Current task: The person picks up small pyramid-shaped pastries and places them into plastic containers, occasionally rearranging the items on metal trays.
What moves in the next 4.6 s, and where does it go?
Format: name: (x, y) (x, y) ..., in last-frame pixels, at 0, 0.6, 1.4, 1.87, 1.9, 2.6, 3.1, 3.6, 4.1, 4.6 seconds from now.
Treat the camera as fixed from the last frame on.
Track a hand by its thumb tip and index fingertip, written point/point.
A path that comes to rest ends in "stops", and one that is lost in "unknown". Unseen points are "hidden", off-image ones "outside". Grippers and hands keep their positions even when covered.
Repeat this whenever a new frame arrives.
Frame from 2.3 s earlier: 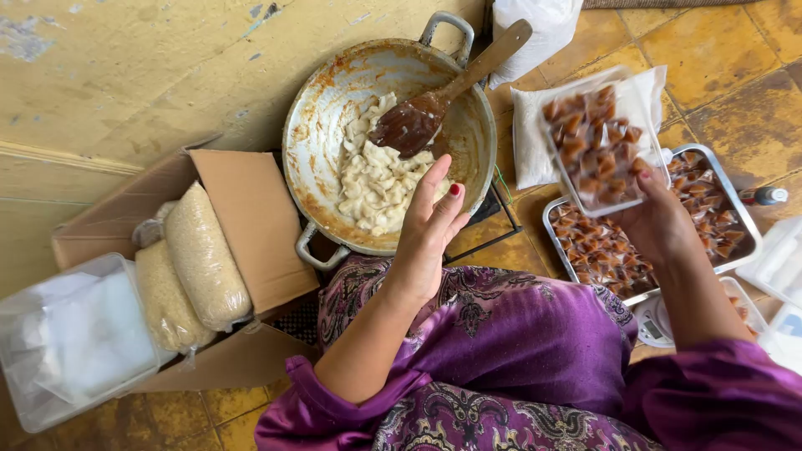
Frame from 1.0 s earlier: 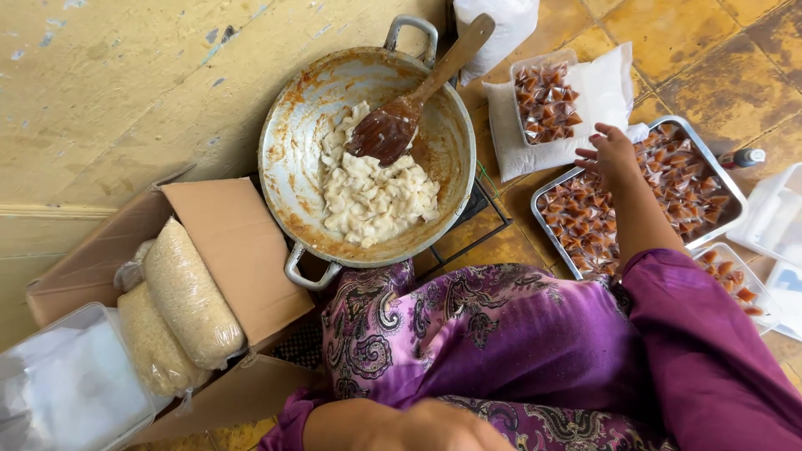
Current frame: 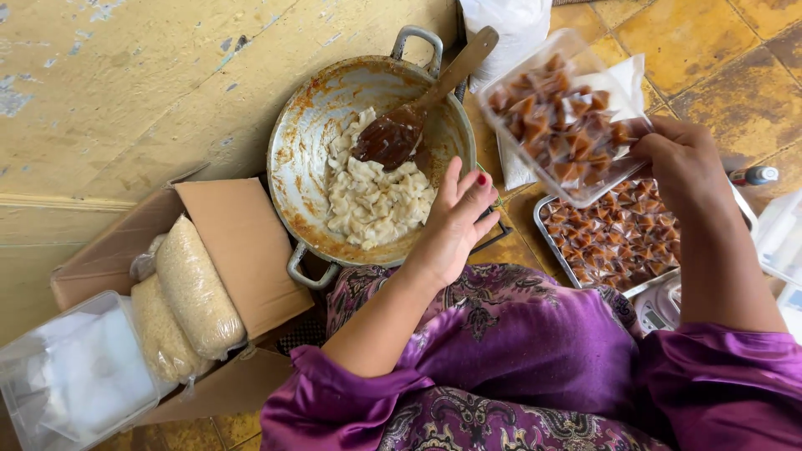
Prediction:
clear plastic container of pyramid pastries: (564, 118) (470, 155) (389, 187) (383, 190) (385, 188) (414, 178) (476, 165) (577, 139) (529, 115) (527, 112)
flat sealed bag of white powder: (570, 119) (570, 119) (570, 119) (596, 90) (590, 99) (568, 118) stops
left hand: (481, 182)/(458, 159) (415, 188)/(432, 169) (325, 215)/(354, 188) (325, 233)/(346, 203) (327, 232)/(351, 202) (350, 215)/(378, 182) (433, 204)/(434, 183) (467, 192)/(443, 156) (449, 199)/(432, 168) (435, 207)/(427, 175)
right hand: (641, 150)/(618, 138) (575, 138)/(576, 136) (505, 144)/(508, 134) (548, 103)/(551, 102) (539, 110)/(540, 111) (546, 167)/(568, 170) (578, 160)/(541, 161) (637, 172)/(626, 159) (568, 141)/(559, 131) (569, 132)/(565, 124)

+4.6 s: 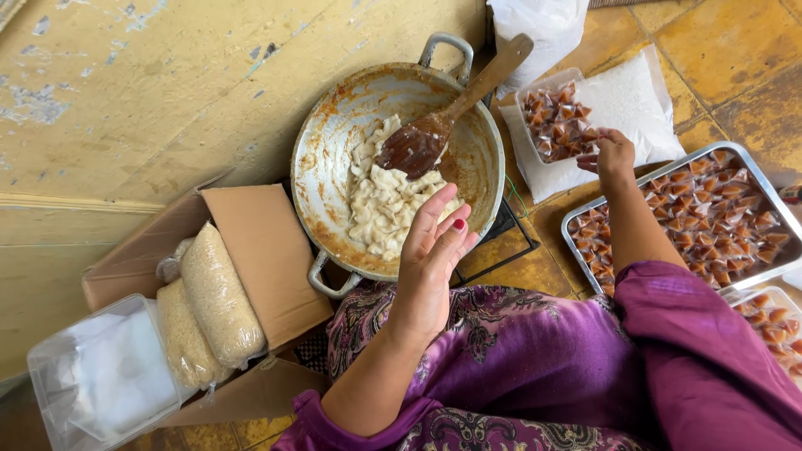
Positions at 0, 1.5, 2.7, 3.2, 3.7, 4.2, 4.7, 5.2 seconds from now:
left hand: (463, 224)/(454, 188) (597, 264)/(594, 223) (578, 253)/(570, 216) (568, 254)/(563, 218) (573, 258)/(574, 225) (565, 266)/(577, 243) (522, 261)/(566, 264) (524, 260)/(550, 251)
right hand: (600, 140)/(596, 132) outside (652, 313)/(651, 299) (623, 296)/(622, 288) (720, 313)/(723, 307) (736, 357)/(736, 350) (644, 327)/(643, 320) (675, 334)/(674, 328)

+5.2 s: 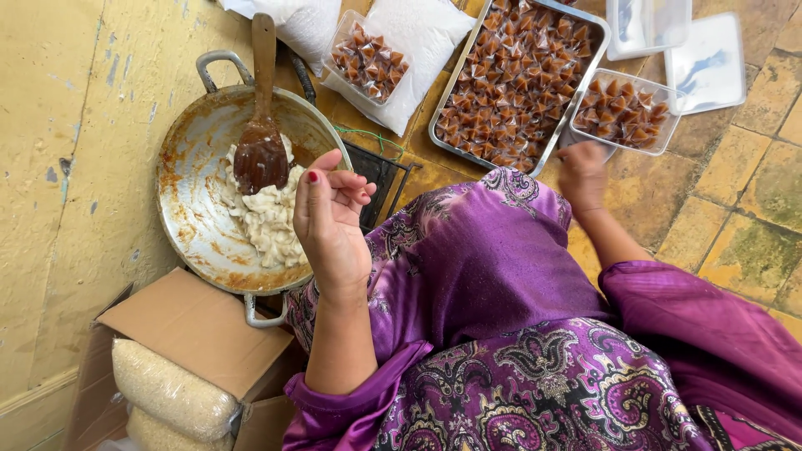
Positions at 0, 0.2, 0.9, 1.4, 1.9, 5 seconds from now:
clear plastic container of pyramid pastries: (624, 113) (624, 113) (613, 110) (455, 7) (393, 2) (414, 113)
left hand: (310, 176)/(337, 155) (333, 181)/(343, 162) (328, 179)/(336, 162) (324, 174)/(334, 157) (311, 180)/(323, 166) outside/(205, 416)
right hand: (567, 158)/(562, 154) (679, 135)/(677, 129) (656, 130)/(660, 122) (512, 40)/(501, 33) (439, 26)/(446, 26) (514, 76)/(482, 65)

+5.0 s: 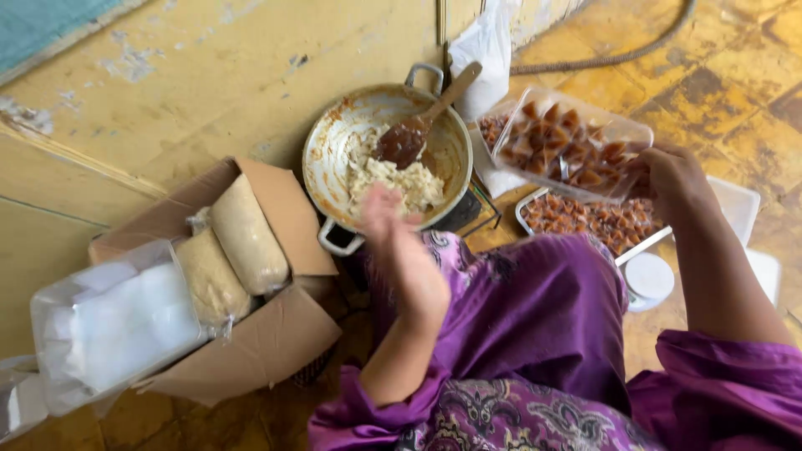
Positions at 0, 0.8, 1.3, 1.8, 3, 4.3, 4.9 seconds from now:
clear plastic container of pyramid pastries: (571, 147) (531, 165) (527, 166) (525, 168) (516, 169) (518, 170) (521, 173)
left hand: (395, 222)/(386, 197) (460, 174)/(512, 159) (461, 172)/(511, 154) (460, 173)/(508, 155) (450, 179)/(504, 165) stops
right hand: (641, 167)/(621, 152) (569, 163)/(566, 127) (542, 174)/(530, 158) (581, 142)/(567, 137) (523, 185)/(520, 179) (560, 139)/(553, 135) (541, 138)/(529, 134)

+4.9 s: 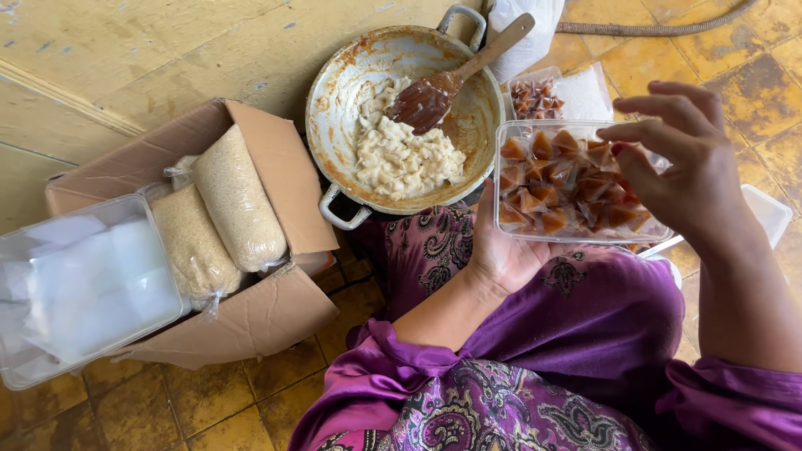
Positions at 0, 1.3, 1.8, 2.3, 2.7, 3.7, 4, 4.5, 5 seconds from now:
clear plastic container of pyramid pastries: (581, 182) (577, 172) (576, 174) (571, 172) (571, 172) (667, 70) (655, 54) (608, 87) (600, 89)
left hand: (491, 180)/(556, 166) (487, 181)/(544, 174) (491, 175)/(557, 163) (499, 168)/(560, 157) (501, 172)/(558, 160) (476, 167)/(509, 154) (476, 174)/(495, 158) (450, 171)/(463, 154) (447, 167)/(460, 153)
right hand: (617, 143)/(605, 137) (538, 210)/(533, 206) (614, 191)/(586, 202) (640, 212)/(599, 219) (698, 181)/(661, 189) (737, 109)/(729, 97) (681, 96)/(678, 95) (615, 125)/(623, 122) (606, 124)/(613, 130)

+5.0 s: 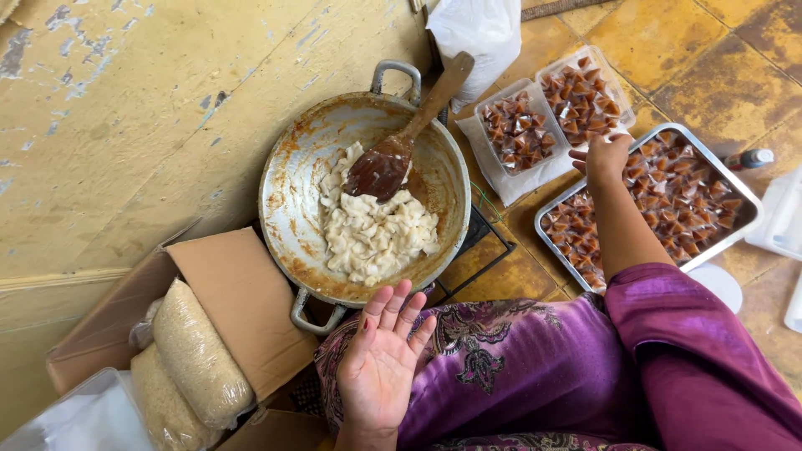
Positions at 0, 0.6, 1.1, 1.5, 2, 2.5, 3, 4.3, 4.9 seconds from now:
stack of empty clear plastic containers: (779, 215) outside outside outside outside outside outside outside outside
left hand: (370, 322)/(387, 289) (442, 300)/(459, 275) (470, 289)/(482, 269) (586, 322)/(566, 261) (504, 365)/(456, 240) (468, 390)/(417, 258) (490, 369)/(415, 249) (521, 396)/(488, 356) (529, 407)/(488, 350)
right hand: (599, 136)/(610, 138) (767, 232)/(783, 227) outside outside (571, 391)/(559, 359) (517, 364)/(512, 339) (581, 321)/(571, 310) (631, 363)/(614, 353) (625, 367)/(606, 384)

